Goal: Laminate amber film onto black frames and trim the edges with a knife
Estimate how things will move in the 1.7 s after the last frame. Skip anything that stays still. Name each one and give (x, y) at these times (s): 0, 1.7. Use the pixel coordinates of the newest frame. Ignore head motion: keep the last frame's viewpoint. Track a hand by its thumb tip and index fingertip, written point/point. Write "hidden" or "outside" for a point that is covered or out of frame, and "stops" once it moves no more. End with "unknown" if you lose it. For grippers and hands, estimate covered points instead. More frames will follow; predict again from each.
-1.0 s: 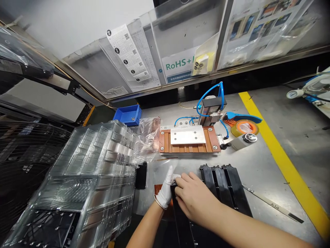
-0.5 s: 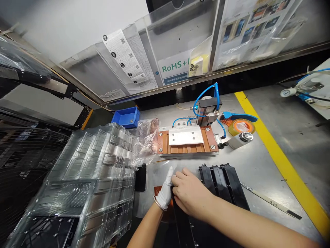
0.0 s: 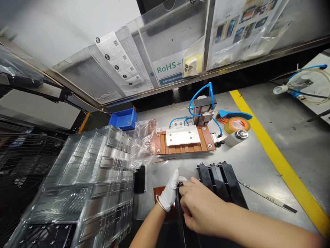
black plastic frame: (191, 227) (192, 238)
right hand: (188, 214)/(190, 218) (213, 225)/(197, 199)

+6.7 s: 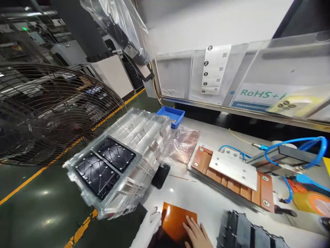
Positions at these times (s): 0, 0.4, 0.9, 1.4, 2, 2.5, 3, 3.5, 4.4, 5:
amber film sheet: (178, 222) (179, 225) (198, 235) (202, 232) (262, 226) (257, 246) (244, 219) (240, 176) (233, 167) (233, 167)
left hand: (159, 212)/(156, 209) (171, 231)/(167, 231) (197, 223)/(199, 231) (204, 231)/(205, 235) (183, 214)/(178, 223) (212, 212)/(215, 209) (222, 197)/(221, 201) (219, 162)/(215, 166) (211, 156)/(210, 157) (213, 155)/(210, 156)
right hand: (191, 240)/(181, 223) (184, 241)/(180, 225) (198, 227)/(196, 223) (216, 223)/(208, 223) (315, 231)/(308, 227) (245, 214)/(243, 221) (266, 220)/(250, 219) (272, 183)/(268, 194) (253, 167)/(261, 178) (256, 169)/(268, 182)

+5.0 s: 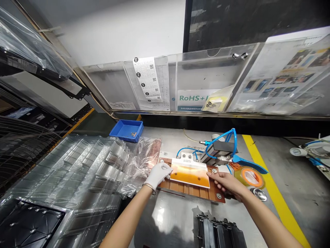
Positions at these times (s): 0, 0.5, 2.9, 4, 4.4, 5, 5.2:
black plastic frame: (205, 233) (205, 233) (191, 177) (190, 196) outside outside outside
left hand: (171, 169)/(170, 171) (172, 169)/(171, 172) (198, 198)/(198, 184) (170, 192)/(168, 187) (158, 218)/(162, 214) (171, 237)/(181, 231) (175, 244)/(180, 243)
right hand: (206, 172)/(217, 181) (233, 197)/(230, 193) (242, 233)/(232, 216) (220, 209)/(213, 203) outside/(219, 236) outside outside

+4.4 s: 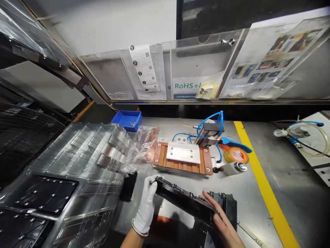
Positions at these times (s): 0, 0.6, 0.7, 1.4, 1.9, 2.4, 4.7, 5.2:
black plastic frame: (185, 205) (189, 211) (191, 214) (187, 218) (182, 219) (180, 218) (92, 153) (93, 152)
left hand: (155, 181)/(158, 180) (165, 195)/(174, 191) (169, 200)/(173, 199) (164, 200)/(169, 195) (171, 217)/(173, 209) (181, 222)/(187, 216) (86, 146)/(85, 139) outside/(159, 216)
right hand: (215, 210)/(204, 194) (214, 217)/(207, 204) (213, 217)/(206, 206) (209, 222)/(202, 208) (202, 218)/(196, 209) (199, 217)/(191, 206) unknown

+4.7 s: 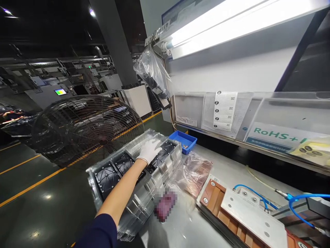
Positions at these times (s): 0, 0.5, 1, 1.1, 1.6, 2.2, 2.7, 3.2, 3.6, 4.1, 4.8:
amber film sheet: hidden hidden outside outside outside outside outside outside outside outside (254, 214)
clear backing film: hidden hidden hidden hidden hidden outside (194, 247) hidden hidden hidden hidden
left hand: (161, 148)/(160, 142) outside unknown

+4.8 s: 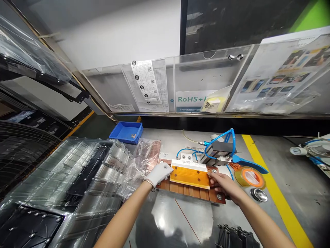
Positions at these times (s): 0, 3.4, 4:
black plastic frame: (227, 238) (227, 238) (196, 181)
left hand: (172, 170)/(169, 174) (192, 198)/(194, 189) (194, 186)/(189, 167)

